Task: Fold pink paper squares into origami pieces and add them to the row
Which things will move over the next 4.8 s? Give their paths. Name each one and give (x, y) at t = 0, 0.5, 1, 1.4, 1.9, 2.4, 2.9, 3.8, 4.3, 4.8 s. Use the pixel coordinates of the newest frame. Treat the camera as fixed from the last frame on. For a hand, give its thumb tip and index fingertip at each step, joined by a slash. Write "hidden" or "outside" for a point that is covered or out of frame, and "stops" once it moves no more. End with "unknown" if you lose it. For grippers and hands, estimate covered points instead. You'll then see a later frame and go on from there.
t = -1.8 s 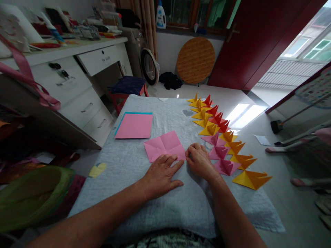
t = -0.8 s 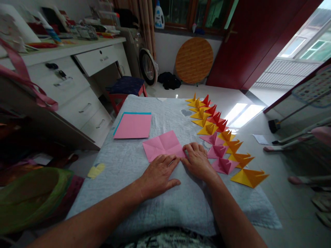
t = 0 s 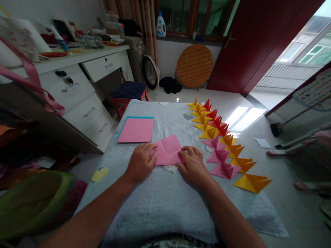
creased pink origami paper: (167, 152) (171, 146) (170, 148) (168, 152) (168, 146) (169, 153) stops
left hand: (157, 153)/(158, 148) (162, 176)/(163, 144) (153, 151)/(156, 153) (162, 162)/(167, 164) (164, 164)/(169, 163) (171, 170)/(170, 173) (165, 162)/(165, 155) (167, 166)/(164, 170) (165, 164)/(166, 154) (164, 161)/(166, 155)
right hand: (179, 162)/(178, 156) (191, 155)/(185, 156) (191, 154)/(187, 156) (184, 163)/(174, 160) (189, 160)/(185, 161) (188, 162)/(181, 160) (185, 159)/(183, 160) (188, 163)/(184, 161) (186, 161)/(184, 164) (184, 160)/(185, 164)

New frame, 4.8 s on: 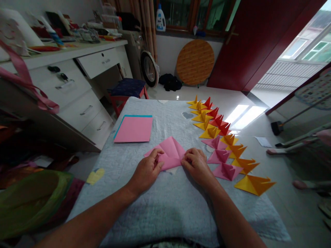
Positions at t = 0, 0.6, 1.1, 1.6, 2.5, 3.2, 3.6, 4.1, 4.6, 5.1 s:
left hand: (163, 162)/(164, 155) (161, 164)/(162, 155) (160, 163)/(162, 156) (161, 162)/(163, 162) (181, 193)/(181, 168) (180, 192)/(181, 166) (187, 193)/(185, 166) stops
right hand: (183, 161)/(184, 165) (186, 161)/(187, 165) (186, 160)/(188, 165) (186, 160)/(188, 164) (185, 159)/(188, 164) (186, 160)/(187, 164) (189, 159)/(189, 162) (191, 159)/(190, 162) (192, 175)/(182, 170) (188, 181)/(181, 166)

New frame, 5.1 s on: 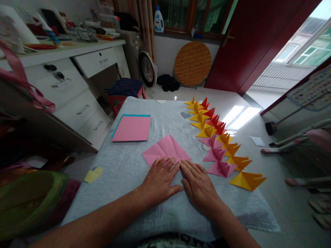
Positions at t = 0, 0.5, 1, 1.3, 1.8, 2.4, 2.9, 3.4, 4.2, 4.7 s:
right hand: (185, 178)/(179, 164) (185, 180)/(179, 163) (187, 173)/(185, 160) (195, 172)/(190, 171) (189, 158)/(187, 159) (188, 158)/(187, 160) (186, 158)/(186, 160) (186, 157)/(187, 160) (186, 158)/(188, 158) (191, 156)/(188, 155)

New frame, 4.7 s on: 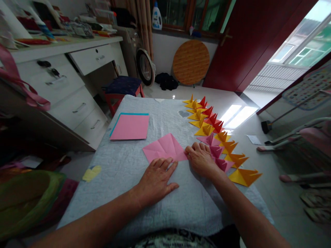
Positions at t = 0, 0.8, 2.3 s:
left hand: (178, 185)/(177, 164) (163, 187)/(161, 167) (149, 156)/(154, 155)
right hand: (189, 154)/(187, 153) (173, 172)/(168, 170) (182, 152)/(181, 156)

